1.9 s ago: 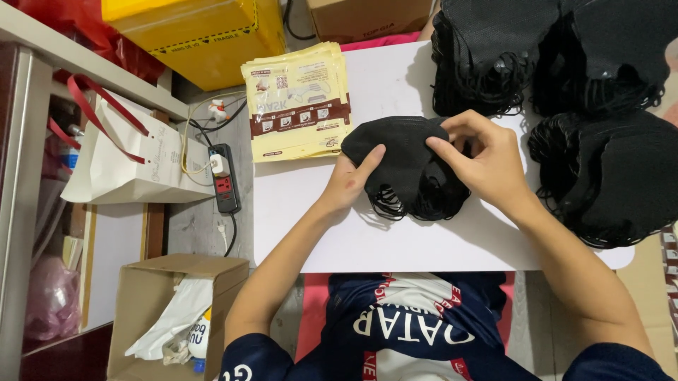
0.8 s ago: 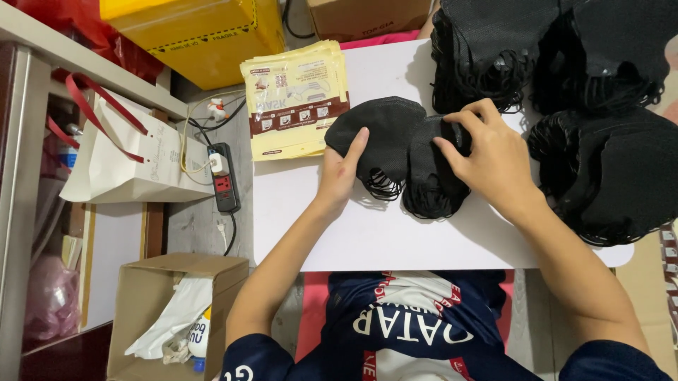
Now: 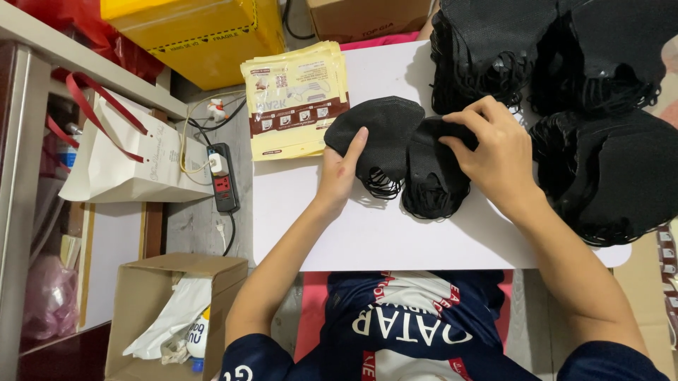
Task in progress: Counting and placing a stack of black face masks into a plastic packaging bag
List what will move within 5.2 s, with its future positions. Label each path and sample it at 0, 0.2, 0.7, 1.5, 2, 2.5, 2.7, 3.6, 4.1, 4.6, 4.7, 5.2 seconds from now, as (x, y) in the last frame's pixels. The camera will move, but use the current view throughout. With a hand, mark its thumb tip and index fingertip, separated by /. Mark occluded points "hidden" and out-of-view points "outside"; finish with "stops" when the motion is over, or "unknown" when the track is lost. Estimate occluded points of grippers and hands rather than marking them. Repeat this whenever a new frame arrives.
small stack of black face masks: (377, 139) (377, 139) (374, 135) (395, 157) (398, 162) (391, 159) (395, 160) (369, 134) stops
black face mask: (439, 161) (438, 161) (441, 160) (400, 168) (398, 170) hidden hidden hidden hidden hidden hidden hidden
black face mask: hidden hidden hidden hidden hidden hidden hidden (436, 159) (436, 160) (437, 161) (437, 161) (448, 172)
left hand: (367, 132)/(361, 119) (368, 131)/(362, 118) (363, 129)/(358, 117) (380, 164)/(389, 146) (353, 160)/(386, 144) (375, 149)/(379, 126) (379, 150)/(382, 128) (361, 126)/(356, 111) stops
right hand: (446, 136)/(449, 119) (447, 132)/(448, 126) (479, 121)/(468, 124) (428, 141)/(418, 129) (429, 141)/(422, 126) (429, 137)/(433, 117) (428, 142)/(433, 138) (454, 137)/(457, 123) (453, 140)/(454, 120) (450, 131)/(440, 126) (447, 133)/(441, 126) (476, 146)/(474, 142)

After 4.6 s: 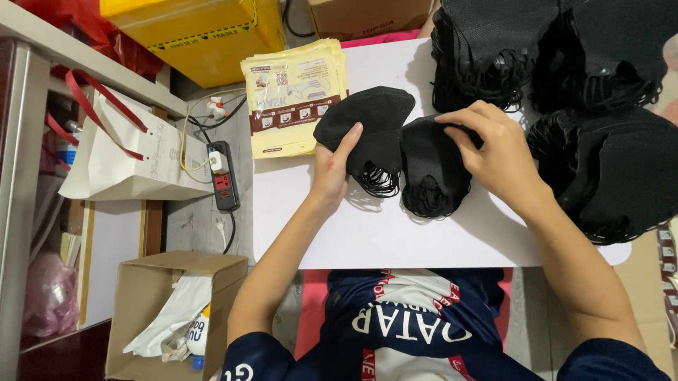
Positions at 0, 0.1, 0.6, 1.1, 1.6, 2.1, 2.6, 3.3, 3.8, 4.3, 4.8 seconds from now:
small stack of black face masks: (369, 131) (368, 131) (369, 130) (393, 157) (395, 160) (399, 163) (396, 160) (395, 161) (372, 141) stops
black face mask: (436, 159) (436, 159) (447, 169) (393, 170) (397, 170) hidden hidden hidden hidden hidden hidden
left hand: (360, 125)/(355, 110) (360, 125)/(355, 111) (360, 127)/(357, 110) (376, 177)/(369, 134) (366, 162)/(388, 136) (388, 157)/(394, 132) (390, 155)/(392, 132) (391, 150)/(386, 130) (363, 132)/(360, 119) (362, 130)/(357, 119) (358, 127)/(356, 118)
right hand: (449, 128)/(440, 123) (447, 130)/(440, 123) (475, 143)/(474, 139) (419, 148)/(419, 138) (422, 140)/(425, 130) (426, 135)/(438, 106) (420, 144)/(424, 132) (431, 133)/(424, 129) (450, 140)/(450, 121) (447, 145)/(452, 118) (454, 129)/(447, 126)

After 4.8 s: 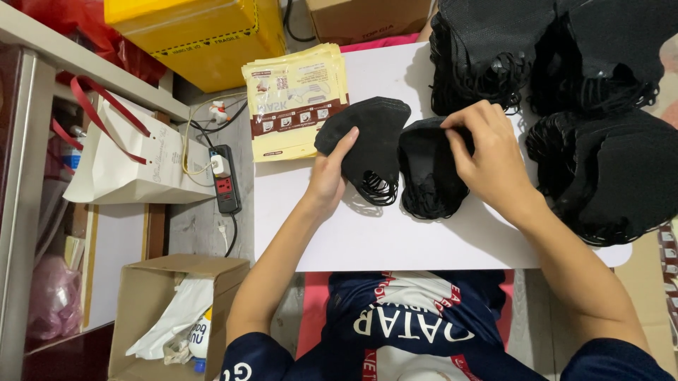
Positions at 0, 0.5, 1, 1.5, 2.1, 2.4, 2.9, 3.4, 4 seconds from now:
small stack of black face masks: (368, 141) (373, 143) (386, 159) (387, 161) (389, 163) (390, 164) (390, 164) (373, 146) (368, 142)
black face mask: (432, 165) (430, 185) (386, 170) (387, 169) hidden hidden hidden hidden hidden
left hand: (357, 130)/(355, 121) (367, 133)/(362, 120) (367, 163)/(385, 140) (329, 155)/(383, 140) (380, 156)/(380, 137) (378, 158)/(377, 136) (384, 160)/(381, 139) (365, 138)/(361, 126) (357, 135)/(354, 124)
right hand: (452, 132)/(446, 129) (454, 161)/(439, 149) (415, 148)/(411, 139) (416, 144)/(411, 132) (413, 151)/(411, 131) (417, 148)/(414, 130) (416, 147)/(412, 130) (440, 132)/(440, 123) (448, 158)/(444, 121)

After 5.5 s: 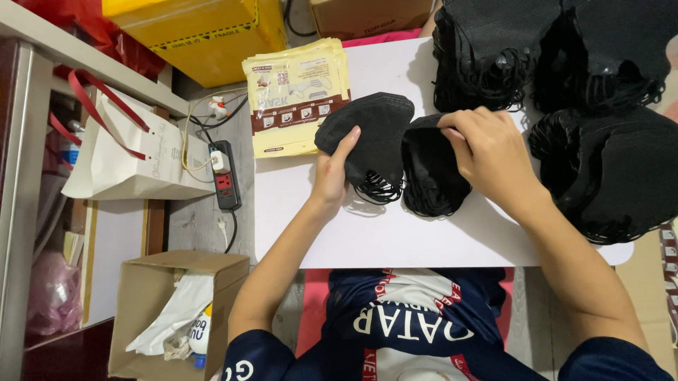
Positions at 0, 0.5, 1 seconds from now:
small stack of black face masks: (369, 138) (376, 142) (389, 158)
black face mask: (434, 164) (443, 189) (391, 168)
left hand: (359, 129)/(355, 119) (369, 135)/(366, 132) (380, 163)/(380, 139)
right hand: (448, 128)/(442, 128) (461, 156)/(443, 147) (411, 142)/(413, 134)

